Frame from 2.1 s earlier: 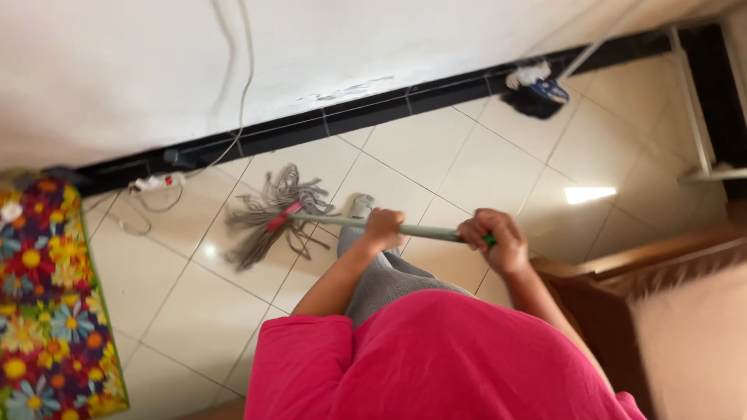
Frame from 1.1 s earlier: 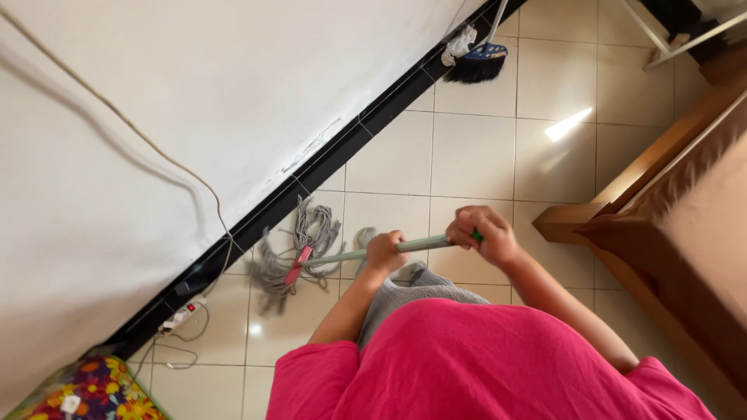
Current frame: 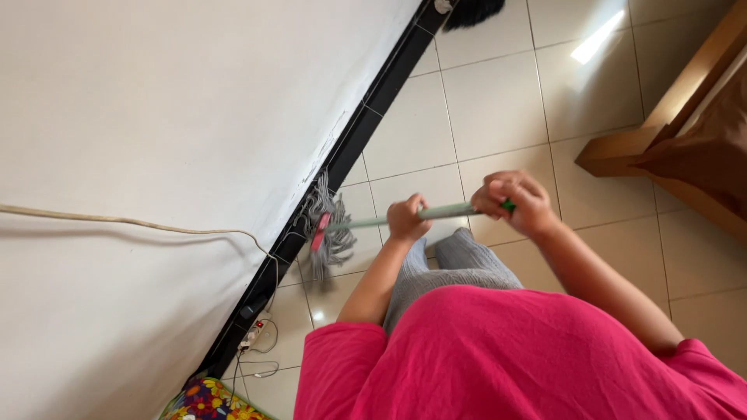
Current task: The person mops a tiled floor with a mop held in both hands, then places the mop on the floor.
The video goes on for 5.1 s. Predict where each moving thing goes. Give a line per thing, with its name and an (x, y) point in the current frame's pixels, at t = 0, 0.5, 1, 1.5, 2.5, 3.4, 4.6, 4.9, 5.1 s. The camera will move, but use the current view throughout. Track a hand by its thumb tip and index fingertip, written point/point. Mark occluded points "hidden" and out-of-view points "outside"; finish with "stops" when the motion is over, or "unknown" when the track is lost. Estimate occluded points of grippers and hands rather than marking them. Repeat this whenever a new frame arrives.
string mop with pale green handle: (376, 222) (427, 135) (363, 234) (401, 166) (433, 287) (347, 359) (390, 296) (403, 282) (422, 301)
left hand: (424, 210)/(424, 210) (464, 158)/(465, 155) (418, 220)/(414, 223) (441, 178)/(441, 174) (470, 289)/(471, 280) (410, 330)/(404, 324) (428, 310)/(427, 303) (432, 289)/(432, 283) (467, 304)/(456, 301)
right hand: (496, 184)/(509, 207) (496, 213)/(500, 221) (484, 206)/(493, 226) (445, 261)/(456, 265) (501, 401)/(501, 411) outside (455, 412)/(445, 409) (446, 400)/(451, 402) (541, 367)/(543, 387)

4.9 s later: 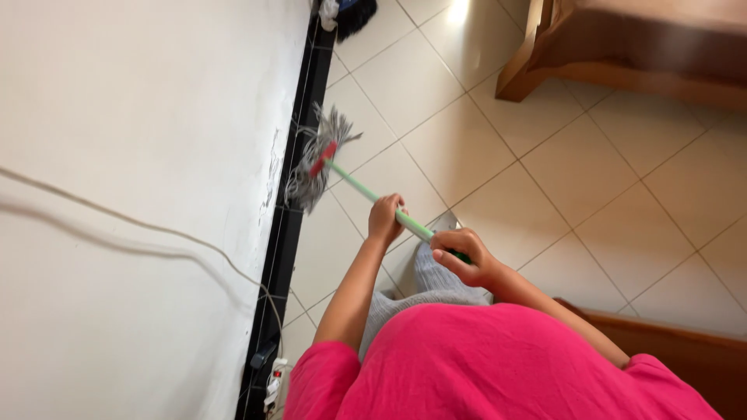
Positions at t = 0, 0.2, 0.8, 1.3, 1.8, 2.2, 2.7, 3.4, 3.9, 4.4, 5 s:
string mop with pale green handle: (365, 194) (387, 198) (483, 78) (525, 11) outside outside outside outside outside outside outside
left hand: (405, 210)/(402, 204) (439, 203)/(429, 206) (500, 120)/(503, 117) (558, 68)/(545, 69) outside outside outside outside outside outside outside
right hand: (436, 253)/(445, 259) (496, 171)/(510, 193) (583, 94)/(573, 113) outside/(655, 6) outside outside outside outside outside outside outside

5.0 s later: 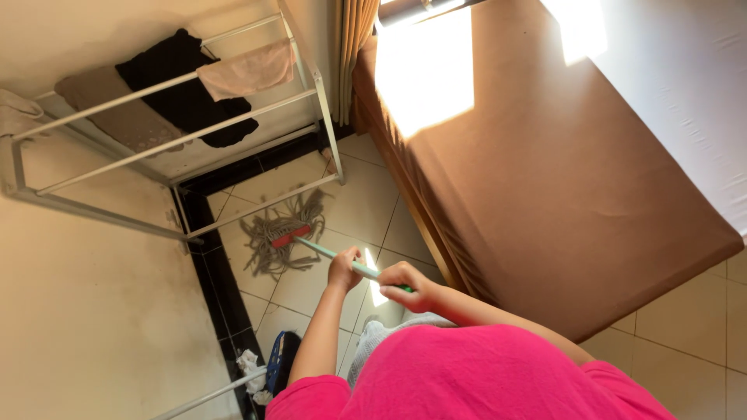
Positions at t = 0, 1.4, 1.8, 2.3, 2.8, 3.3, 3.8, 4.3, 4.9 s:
string mop with pale green handle: (328, 253) (368, 252) (240, 259) (257, 243) (201, 248) (272, 229) (241, 243) (337, 279) (428, 312)
left hand: (363, 258)/(357, 256) (426, 252)/(422, 249) (297, 258)/(296, 256) (336, 237)/(332, 238) (270, 242)/(268, 244) (341, 236)/(341, 234) (306, 256)/(303, 255) (387, 285)/(385, 279) (467, 335)/(460, 329)
right hand: (383, 292)/(390, 296) (424, 215)/(436, 231) (277, 247)/(290, 254) (286, 214)/(302, 229) (231, 260)/(250, 261) (290, 211)/(302, 229) (266, 277)/(277, 273) (402, 308)/(404, 322) (484, 385)/(486, 395)

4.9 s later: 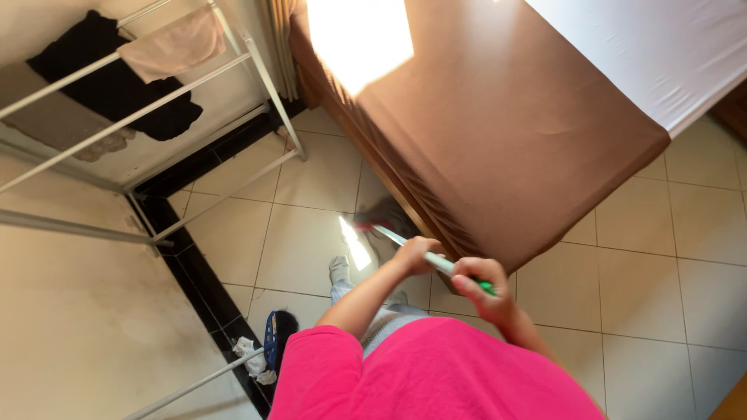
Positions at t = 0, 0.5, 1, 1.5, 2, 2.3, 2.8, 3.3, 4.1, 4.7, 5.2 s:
string mop with pale green handle: (399, 239) (420, 246) (375, 242) (416, 289) (424, 313) (431, 314) outside outside outside outside outside
left hand: (442, 258)/(434, 256) (463, 279)/(464, 271) (408, 270)/(406, 264) (443, 335)/(453, 325) (430, 344)/(438, 339) (428, 343)/(434, 341) outside outside outside outside outside
right hand: (454, 278)/(458, 287) (502, 282)/(501, 299) (410, 312)/(419, 314) (493, 383)/(474, 381) (467, 414)/(462, 404) outside outside outside outside outside outside

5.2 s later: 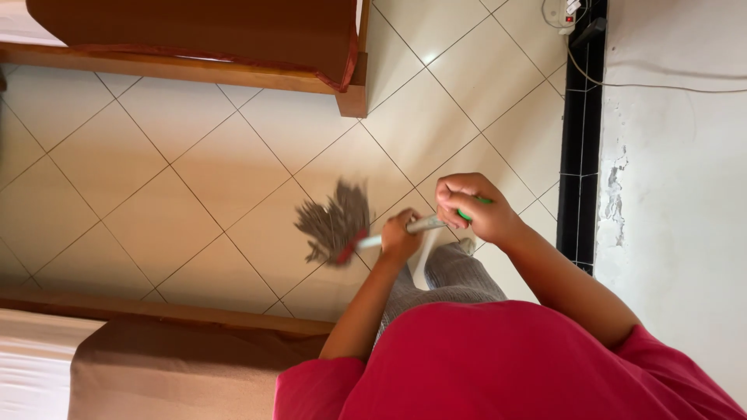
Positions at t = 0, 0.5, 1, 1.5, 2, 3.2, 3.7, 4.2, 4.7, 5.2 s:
string mop with pale green handle: (376, 240) (407, 199) (474, 181) (532, 143) (599, 156) (652, 71) (651, 40) (678, 86) (638, 1) (587, 68)
left hand: (421, 226)/(419, 220) (458, 197)/(456, 192) (518, 196)/(515, 193) (550, 172)/(555, 165) (607, 204)/(610, 200) (632, 159)/(635, 160) (607, 119)/(609, 116) (632, 169)/(636, 170) (599, 84)/(602, 82) (583, 134)/(591, 128)
right hand: (444, 196)/(453, 211) (531, 169)/(527, 195) (583, 194)/(582, 217) (660, 146)/(652, 173) outside/(728, 219) outside (726, 51)/(703, 65) outside outside/(694, 22) (687, 113)/(668, 120)

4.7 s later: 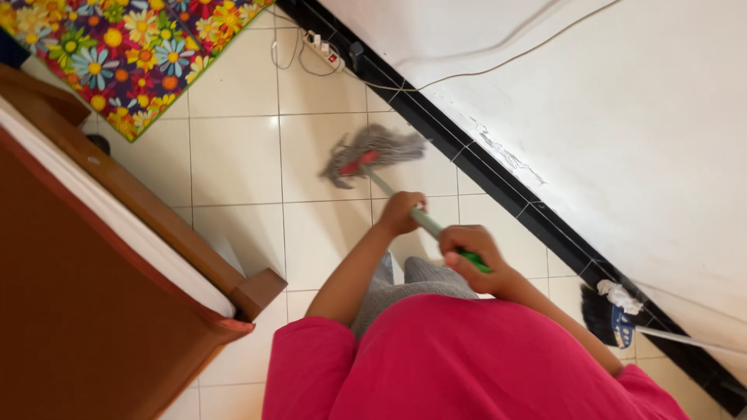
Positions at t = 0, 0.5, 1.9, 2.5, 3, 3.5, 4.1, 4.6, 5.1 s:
string mop with pale green handle: (388, 190) (405, 227) (432, 417) outside outside outside outside outside outside
left hand: (424, 213)/(424, 210) (451, 229)/(451, 221) (476, 347)/(474, 350) outside outside outside outside outside outside
right hand: (448, 256)/(453, 261) (515, 272)/(507, 280) outside outside outside outside outside outside outside

